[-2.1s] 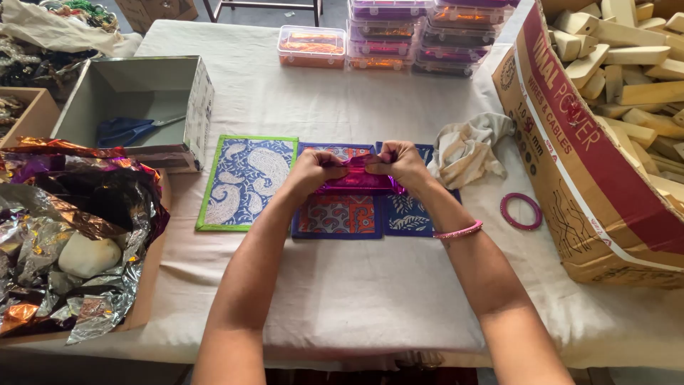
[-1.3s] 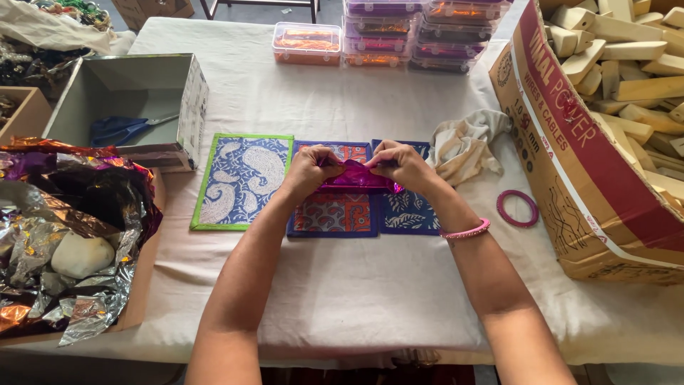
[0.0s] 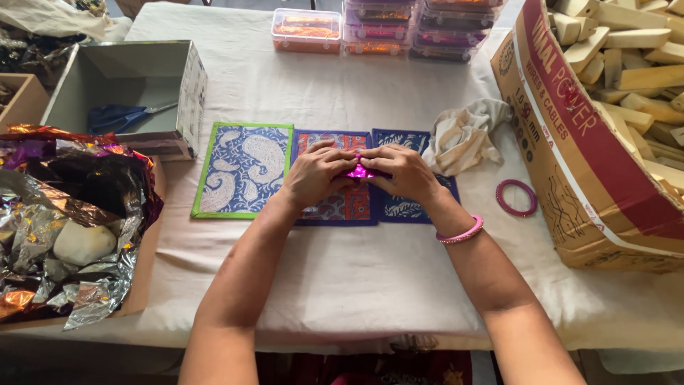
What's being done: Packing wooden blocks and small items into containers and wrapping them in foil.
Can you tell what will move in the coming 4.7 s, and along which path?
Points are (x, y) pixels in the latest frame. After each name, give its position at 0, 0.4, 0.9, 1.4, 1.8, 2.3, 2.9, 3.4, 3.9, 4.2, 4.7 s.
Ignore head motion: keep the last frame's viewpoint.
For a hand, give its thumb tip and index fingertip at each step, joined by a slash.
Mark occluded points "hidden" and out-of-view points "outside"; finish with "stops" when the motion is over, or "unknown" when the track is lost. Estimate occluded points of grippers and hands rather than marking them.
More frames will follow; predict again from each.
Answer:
purple foil-wrapped bundle: (359, 170) (364, 163) (369, 161) (361, 161) (357, 159) (358, 161) (348, 164) (336, 163) (345, 164) stops
left hand: (353, 180)/(356, 161) (356, 173)/(358, 153) (355, 169)/(356, 151) (355, 164)/(353, 152) (355, 176)/(353, 146) (351, 175)/(349, 148) (354, 176)/(346, 149) (178, 227)/(182, 231) outside outside outside
right hand: (368, 178)/(363, 162) (373, 171)/(371, 161) (383, 162)/(396, 153) (368, 169)/(358, 152) (363, 170)/(365, 151) (356, 177)/(366, 140) (359, 165)/(352, 153) (360, 169)/(356, 154) (366, 170)/(366, 156) (368, 173)/(369, 160) (370, 173)/(369, 158)

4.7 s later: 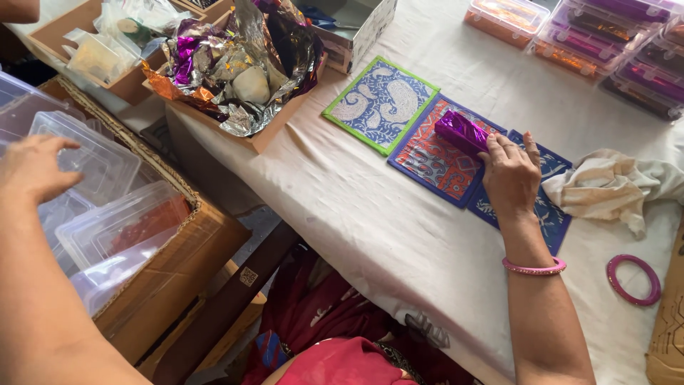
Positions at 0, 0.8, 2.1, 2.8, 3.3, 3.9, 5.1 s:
purple foil-wrapped bundle: (466, 135) (474, 133) (529, 129) (537, 131) (502, 136) (507, 125) (487, 151)
clear plastic hinged container: (85, 158) (176, 99) (468, 163) (470, 116) (475, 124) (492, 146) (489, 157)
left hand: (63, 173)/(68, 145) (169, 168)/(105, 119) (455, 218)/(483, 159) (460, 161)/(461, 114) (461, 136)/(445, 73) (443, 172)/(485, 98) (471, 153)/(485, 134)
right hand: (482, 151)/(491, 137) (491, 149)/(499, 135) (532, 151)/(547, 142) (542, 150)/(556, 142) (521, 150)/(528, 134) (523, 143)/(541, 126) (497, 150)/(497, 141)

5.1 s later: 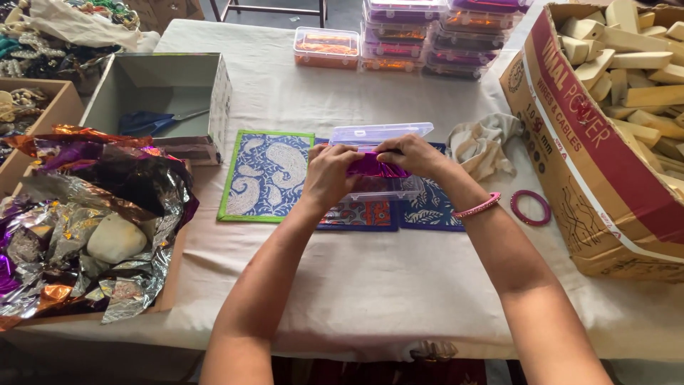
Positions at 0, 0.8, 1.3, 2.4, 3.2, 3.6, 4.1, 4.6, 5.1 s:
purple foil-wrapped bundle: (372, 166) (365, 158) (367, 154) (362, 152) (351, 123) (330, 85) (330, 98) stops
clear plastic hinged container: (376, 169) (370, 166) (371, 163) (366, 161) (357, 123) (332, 84) (329, 99) stops
left hand: (361, 175)/(362, 155) (359, 170)/(357, 153) (351, 163)/(350, 154) (349, 165)/(337, 149) (312, 131)/(307, 134) (321, 147)/(314, 148) (320, 155)/(314, 154) (317, 162)/(309, 160) (316, 165)/(308, 162)
right hand: (378, 160)/(374, 152) (385, 156)/(386, 148) (374, 155)/(389, 155) (370, 161)/(383, 154) (362, 149)/(356, 146) (332, 104)/(333, 103) (669, 76)/(683, 78) outside/(680, 152) (683, 148)/(663, 143)

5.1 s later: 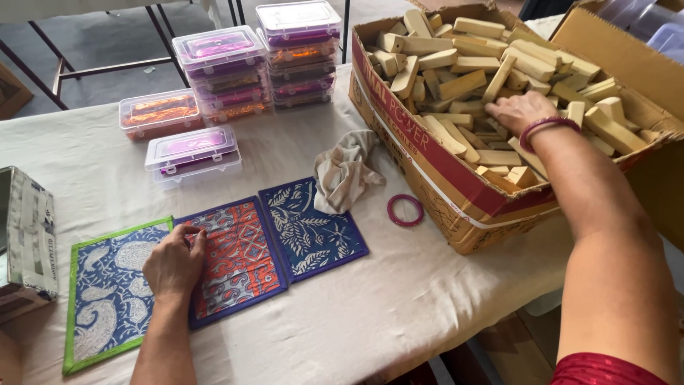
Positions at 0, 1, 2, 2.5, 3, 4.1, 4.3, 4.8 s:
white wiping cloth: (346, 171) (346, 171) (347, 165) (234, 240) (230, 247) (252, 211) (232, 237) (243, 239)
pale wooden block: hidden (481, 117) (229, 227) (231, 224) (232, 221) (243, 241) (247, 236) (256, 223)
left hand: (203, 231)/(195, 230) (211, 231)/(204, 229) (223, 218)/(226, 197) (225, 221)/(234, 198) (222, 223)/(228, 202) (199, 223)/(242, 200) (188, 227)/(236, 202) (210, 216)/(256, 203)
right hand: (508, 109)/(495, 108) (483, 137)/(481, 116) (332, 171)/(323, 164) (230, 256)/(220, 246) (237, 263)/(223, 243) (247, 229)/(243, 210) (239, 263)/(233, 261) (252, 263)/(247, 261)

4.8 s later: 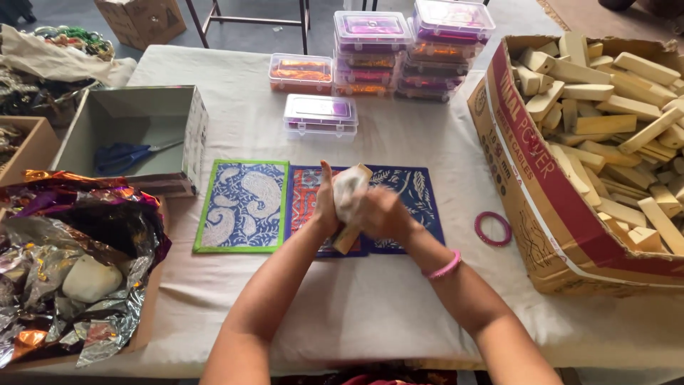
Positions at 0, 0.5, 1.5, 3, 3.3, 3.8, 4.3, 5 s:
white wiping cloth: (349, 190) (356, 193) (363, 178) (384, 157) (386, 164) (379, 169) (395, 162) (405, 162)
pale wooden block: (357, 182) (350, 179) (351, 201) (362, 188) (364, 191) (353, 177) (343, 176) (343, 176)
pale wooden block: (348, 235) (348, 235) (348, 235) (348, 235) (348, 235) (348, 235) (380, 231) (390, 229)
left hand: (323, 162)/(362, 165) (349, 181)/(357, 168) (350, 181)/(363, 175) (358, 182)/(367, 176) (358, 182)/(368, 166) (359, 180)/(352, 163) (378, 227)/(370, 225) (388, 245)/(385, 218)
right hand: (351, 214)/(348, 211) (377, 200)/(370, 192) (380, 188)/(376, 178) (378, 186)/(370, 179) (386, 182)/(383, 169) (389, 180)/(386, 163) (406, 166)/(411, 157) (423, 166)/(427, 156)

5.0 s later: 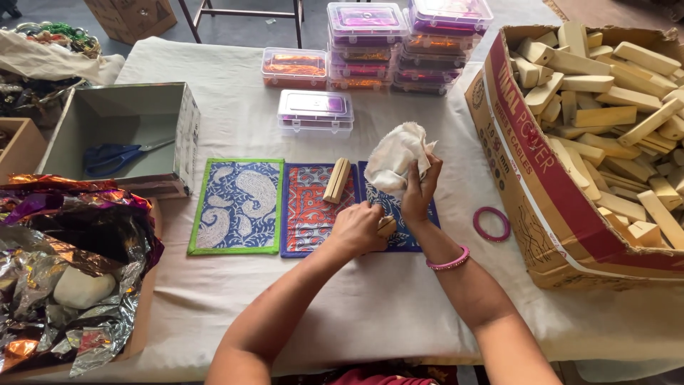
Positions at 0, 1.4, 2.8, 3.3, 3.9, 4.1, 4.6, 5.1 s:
white wiping cloth: (398, 158) (346, 197) (347, 179) (347, 180) (381, 165) (382, 164) (357, 170) (379, 159)
pale wooden block: (383, 226) (347, 167) (338, 193) (338, 193) (353, 178) (356, 179) (358, 154) (359, 181)
left hand: (383, 241)/(379, 215) (338, 173)/(344, 153) (412, 202)/(419, 190) (419, 190)/(412, 181) (351, 198)/(337, 185) (347, 195)/(342, 183) (342, 170)/(358, 159) (347, 176)/(357, 165)
right hand: (416, 162)/(420, 152) (359, 197)/(354, 190) (349, 199)/(338, 176) (353, 201)/(342, 180) (384, 164)/(389, 151) (388, 161)/(392, 151) (363, 185)/(359, 165) (376, 172)/(378, 158)

